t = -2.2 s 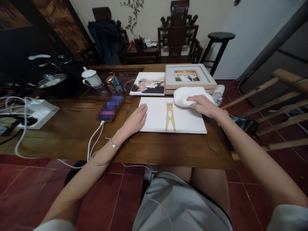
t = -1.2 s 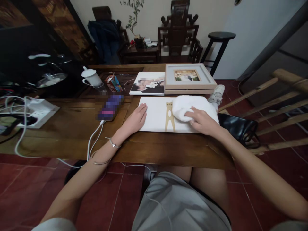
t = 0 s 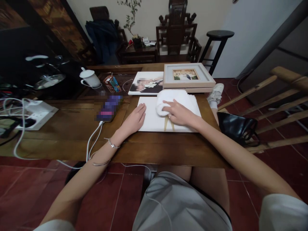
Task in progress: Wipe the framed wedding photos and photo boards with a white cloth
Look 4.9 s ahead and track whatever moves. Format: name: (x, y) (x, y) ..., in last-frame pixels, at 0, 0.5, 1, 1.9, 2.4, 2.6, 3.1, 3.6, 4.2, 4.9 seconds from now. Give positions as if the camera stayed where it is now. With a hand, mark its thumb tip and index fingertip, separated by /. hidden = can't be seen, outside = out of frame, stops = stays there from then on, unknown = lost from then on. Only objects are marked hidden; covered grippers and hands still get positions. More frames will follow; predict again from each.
fluffy white cloth: (177, 104) (175, 118) (173, 120) (172, 129) (167, 101) (166, 103) (167, 125) (163, 101) (162, 115) hidden
left hand: (145, 114)/(147, 107) (145, 114)/(147, 107) (145, 114)/(147, 107) (145, 114)/(147, 107) (145, 114)/(148, 107) (145, 114)/(147, 107) (144, 115)/(147, 107) (142, 107)/(144, 101) (143, 105)/(145, 103) (147, 114)/(149, 108)
right hand: (170, 114)/(161, 113) (167, 135)/(157, 133) (166, 137)/(155, 135) (161, 151)/(154, 148) (161, 112)/(151, 109) (159, 115)/(151, 112) (159, 140)/(152, 141) (154, 111)/(146, 108) (162, 126)/(154, 132) unknown

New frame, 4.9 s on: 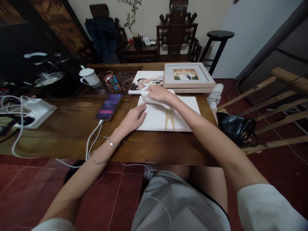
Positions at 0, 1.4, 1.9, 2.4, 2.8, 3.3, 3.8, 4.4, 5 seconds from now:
fluffy white cloth: hidden (192, 97) (195, 109) (197, 117) (192, 98) (198, 126) (190, 107) (176, 123) (171, 104)

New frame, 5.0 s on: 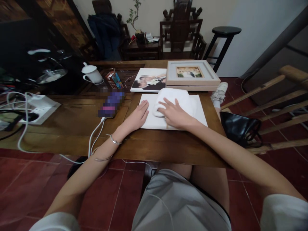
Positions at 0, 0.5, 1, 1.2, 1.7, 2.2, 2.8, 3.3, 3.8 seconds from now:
fluffy white cloth: (174, 103) (173, 114) (170, 113) (168, 100) (167, 114) (170, 120) (161, 104) (168, 117) hidden
left hand: (148, 112)/(149, 104) (148, 112)/(149, 103) (148, 111)/(149, 103) (148, 111)/(150, 104) (148, 112)/(150, 103) (148, 112)/(150, 103) (141, 100)/(145, 93) (148, 104)/(150, 103) (150, 111)/(153, 108)
right hand: (169, 115)/(157, 111) (164, 129)/(154, 126) (163, 127)/(152, 124) (162, 110)/(151, 106) (158, 128)/(149, 125) (163, 134)/(151, 132) (154, 117)/(145, 115) (168, 128)/(159, 133) unknown

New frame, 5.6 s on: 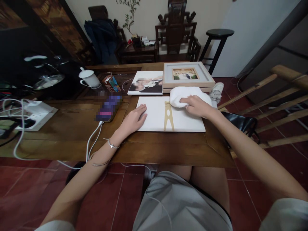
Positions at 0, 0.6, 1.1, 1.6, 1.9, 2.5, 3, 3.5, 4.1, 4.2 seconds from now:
fluffy white cloth: (190, 98) (200, 130) (189, 99) (196, 119) (199, 126) (177, 105) (177, 126) (172, 101) (171, 128) (170, 121)
right hand: (188, 108)/(180, 108) (206, 149)/(189, 149) (189, 110)/(180, 110) (198, 135)/(184, 133) (203, 140)/(191, 143) (171, 119)/(160, 115) (170, 148)/(160, 144) (165, 114)/(156, 110) (162, 149)/(155, 146) (164, 137)/(154, 134)

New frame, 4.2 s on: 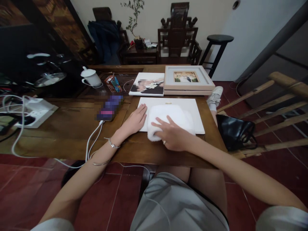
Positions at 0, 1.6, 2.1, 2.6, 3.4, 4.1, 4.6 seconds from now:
fluffy white cloth: (170, 122) (154, 99) (170, 98) (194, 103) (194, 100) (201, 121) (197, 117)
right hand: (164, 138)/(154, 135) (146, 104)/(140, 107) (168, 96)/(162, 98) (193, 114)/(185, 115) (196, 110)/(190, 111) (203, 140)/(194, 140) (198, 131)/(189, 133)

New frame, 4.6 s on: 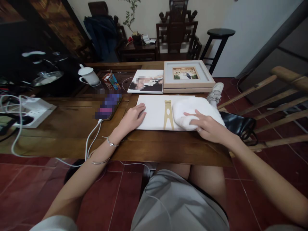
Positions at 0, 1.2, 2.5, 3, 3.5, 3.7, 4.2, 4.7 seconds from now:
fluffy white cloth: (197, 114) (199, 128) (177, 123) (174, 100) (174, 127) (172, 115) (167, 105) (168, 127)
left hand: (146, 112)/(149, 110) (146, 113)/(149, 111) (146, 113)/(148, 111) (146, 113)/(149, 110) (146, 112)/(149, 111) (146, 113)/(149, 107) (144, 112)/(146, 104) (144, 113)/(146, 105)
right hand: (198, 128)/(189, 131) (204, 145)/(193, 149) (172, 140)/(161, 140) (167, 112)/(158, 109) (164, 148)/(156, 145) (166, 130)/(154, 129) (160, 120)/(151, 116) (161, 146)/(152, 146)

